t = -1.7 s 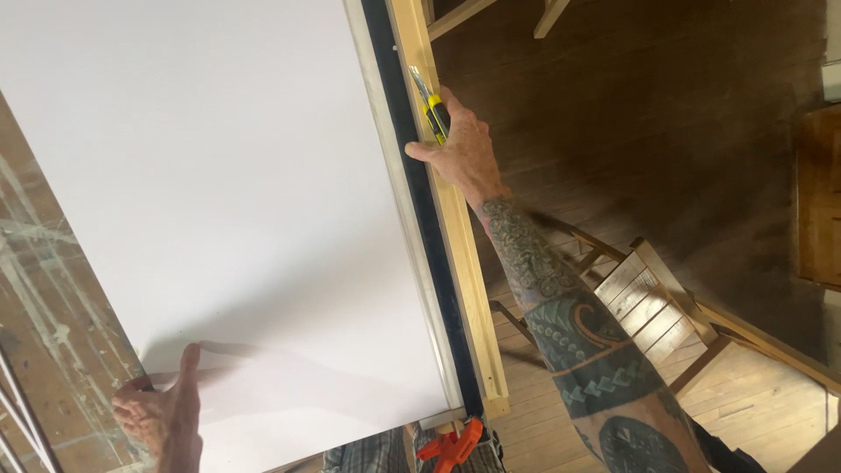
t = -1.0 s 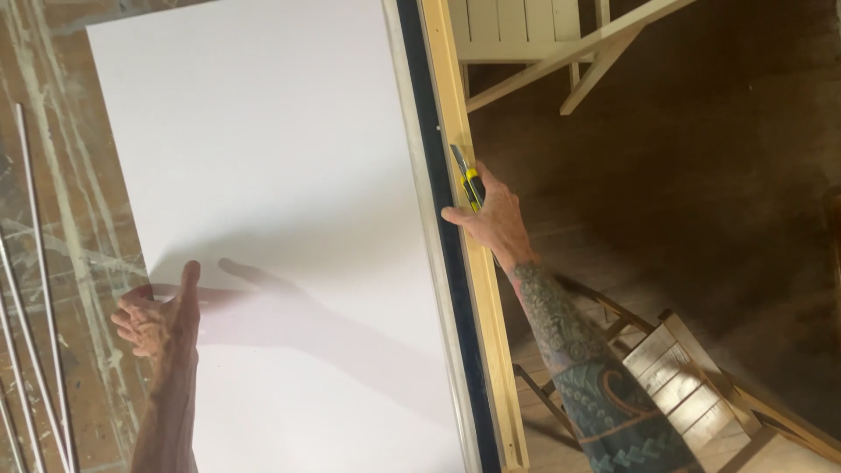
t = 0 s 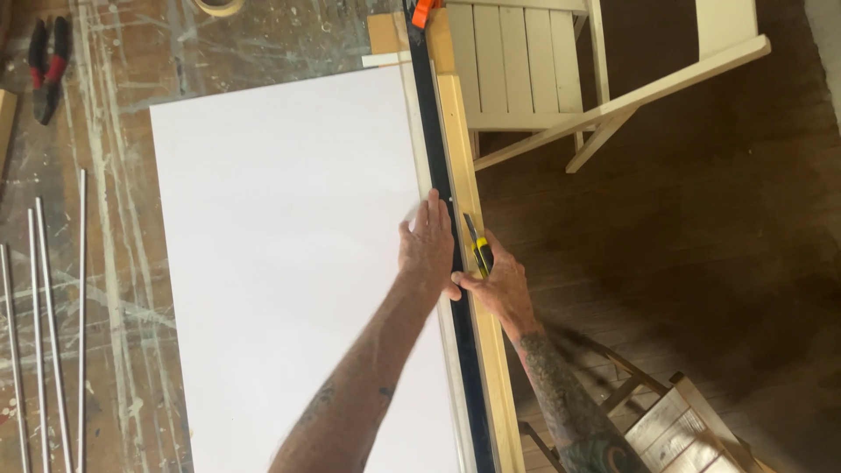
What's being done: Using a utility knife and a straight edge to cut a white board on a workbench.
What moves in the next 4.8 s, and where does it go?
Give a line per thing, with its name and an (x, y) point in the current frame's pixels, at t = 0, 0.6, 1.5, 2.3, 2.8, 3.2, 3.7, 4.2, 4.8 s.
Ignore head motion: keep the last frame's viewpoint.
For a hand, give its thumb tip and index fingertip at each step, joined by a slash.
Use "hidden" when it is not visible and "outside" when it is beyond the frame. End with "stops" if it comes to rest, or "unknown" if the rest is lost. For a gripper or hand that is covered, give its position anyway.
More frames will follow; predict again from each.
yellow and black utility knife: (481, 251) (498, 157) (443, 82) (439, 87) (440, 90) (440, 95) (443, 117) (448, 146) (455, 192)
right hand: (450, 278)/(483, 232) (488, 186)/(498, 155) (442, 100)/(448, 67) (442, 108)/(442, 75) (442, 112)/(441, 77) (443, 117)/(441, 83) (446, 138)/(446, 103) (451, 169)/(451, 133) (459, 217)/(458, 178)

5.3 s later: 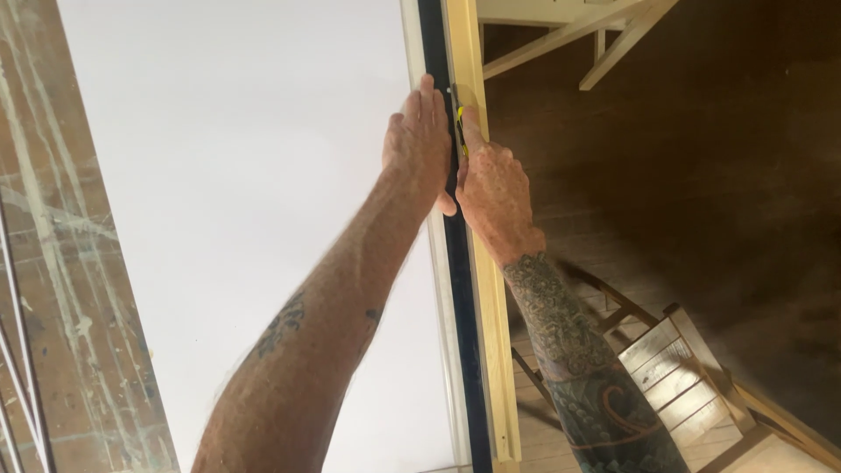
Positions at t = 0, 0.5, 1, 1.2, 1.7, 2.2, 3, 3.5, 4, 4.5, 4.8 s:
yellow and black utility knife: (461, 131) (470, 195) (474, 248) (476, 268) (480, 322) (481, 368) (486, 393) (488, 402) (492, 429) (495, 471) outside
left hand: (453, 218)/(438, 91) (452, 219)/(438, 92) (450, 216)/(433, 91) (450, 217)/(433, 90) (449, 215)/(430, 88) (450, 215)/(429, 95) (457, 274)/(453, 210) (462, 369)/(459, 272) (460, 368)/(457, 269) (458, 363)/(452, 262) (458, 362)/(452, 260)
right hand: (467, 162)/(467, 106) (470, 224)/(474, 172) (477, 279)/(481, 230) (479, 302)/(484, 252) (481, 357)/(491, 306) (486, 406)/(494, 357) (488, 425)/(499, 382) (489, 438)/(492, 392) (495, 465)/(496, 416) outside/(506, 459) outside

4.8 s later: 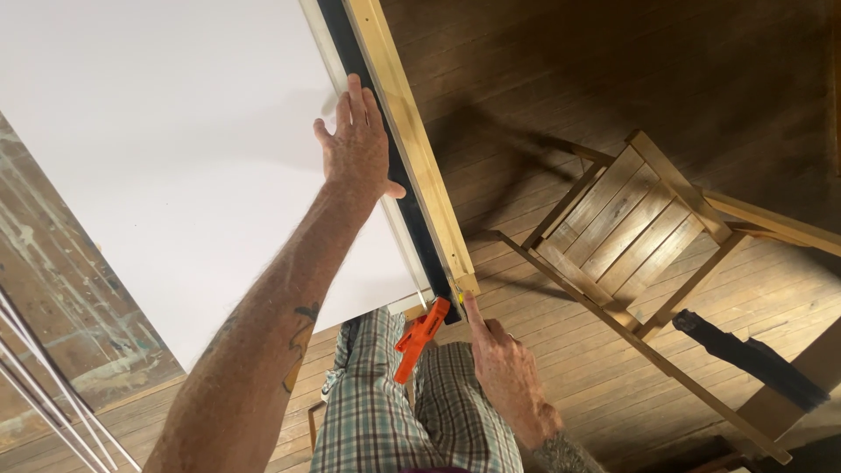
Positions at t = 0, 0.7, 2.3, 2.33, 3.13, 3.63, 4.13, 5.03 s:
yellow and black utility knife: (464, 305) (473, 320) outside outside outside outside outside outside
left hand: (402, 198)/(365, 91) (402, 198)/(364, 89) (396, 163)/(379, 104) (396, 163)/(380, 106) (395, 149)/(385, 110) (402, 164)/(389, 114) (398, 165)/(387, 111) (388, 174)/(381, 97)
right hand: (476, 336)/(471, 294) (482, 352)/(480, 310) outside outside outside outside outside outside

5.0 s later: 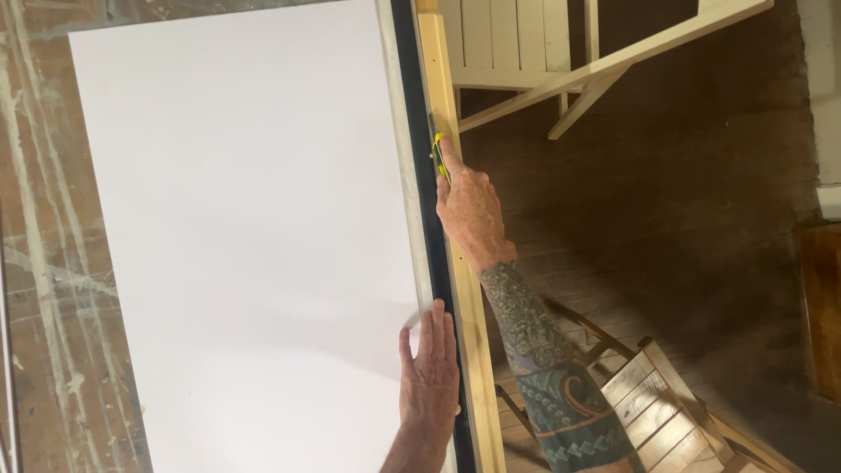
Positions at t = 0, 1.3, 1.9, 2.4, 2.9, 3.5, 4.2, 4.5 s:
yellow and black utility knife: (439, 156) (456, 270) (461, 310) (466, 355) (471, 397) (477, 450) outside outside
left hand: (435, 379)/(448, 316) (452, 412)/(446, 320) (454, 414)/(443, 321) (450, 410)/(442, 319) (447, 410)/(441, 316) stops
right hand: (439, 181)/(444, 138) (458, 297)/(460, 253) (463, 336)/(464, 292) (468, 384)/(470, 338) (475, 427)/(476, 381) outside/(479, 433) outside/(491, 470) outside

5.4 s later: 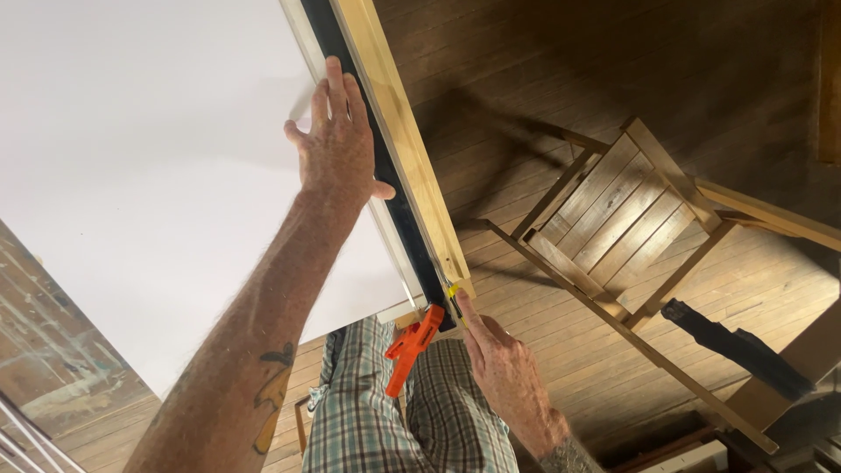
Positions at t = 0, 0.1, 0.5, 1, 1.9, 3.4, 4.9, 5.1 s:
yellow and black utility knife: (455, 306) (458, 309) (464, 323) (470, 337) (459, 315) (478, 342) (485, 327) (484, 330)
large white board: (147, 92) (147, 92) (147, 92) (147, 92) (147, 92) (147, 92) (147, 92) (135, 74)
left hand: (390, 200)/(346, 78) (390, 200)/(347, 80) (390, 201)/(345, 79) (389, 201)/(344, 78) (406, 257)/(413, 195) (407, 284)/(442, 257) (156, 320)/(78, 330) (143, 319)/(96, 331)
right hand: (463, 336)/(463, 293) (465, 339)/(465, 296) (473, 354)/(471, 313) (480, 364)/(478, 325) (466, 344)/(468, 306) (478, 362)/(483, 321) (486, 351)/(486, 304) (487, 349)/(486, 305)

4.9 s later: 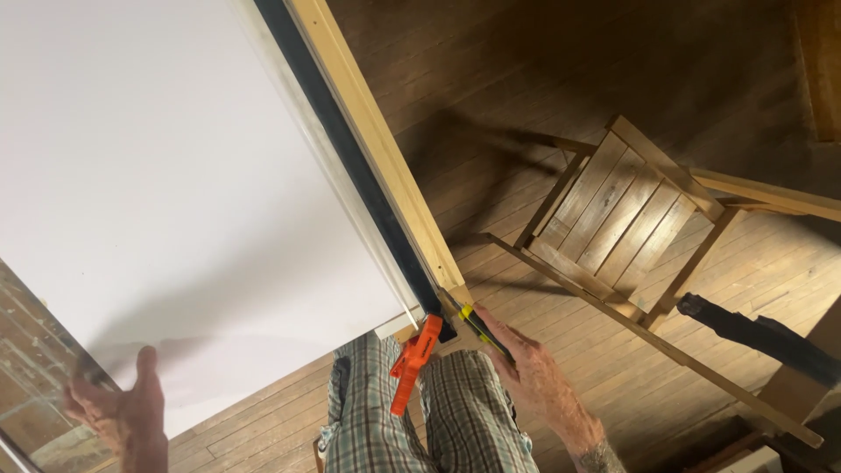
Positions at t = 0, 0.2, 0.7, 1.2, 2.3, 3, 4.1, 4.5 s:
yellow and black utility knife: (481, 330) (480, 332) (474, 330) (453, 311) (460, 328) (454, 315) stops
large white board: (134, 121) (131, 121) (111, 118) (119, 122) (137, 123) stops
left hand: (150, 349)/(74, 365) (139, 351)/(93, 367) (106, 369)/(99, 367) (127, 370)/(97, 369) (418, 306)/(432, 270) (418, 306)/(422, 262) (425, 307)/(420, 249) (419, 305)/(417, 250)
right hand: (485, 354)/(479, 305) (486, 353)/(479, 307) (484, 356)/(480, 310) (463, 340)/(463, 293) (467, 357)/(467, 314) (460, 344)/(462, 303) (463, 339)/(465, 298) (463, 337)/(463, 295)

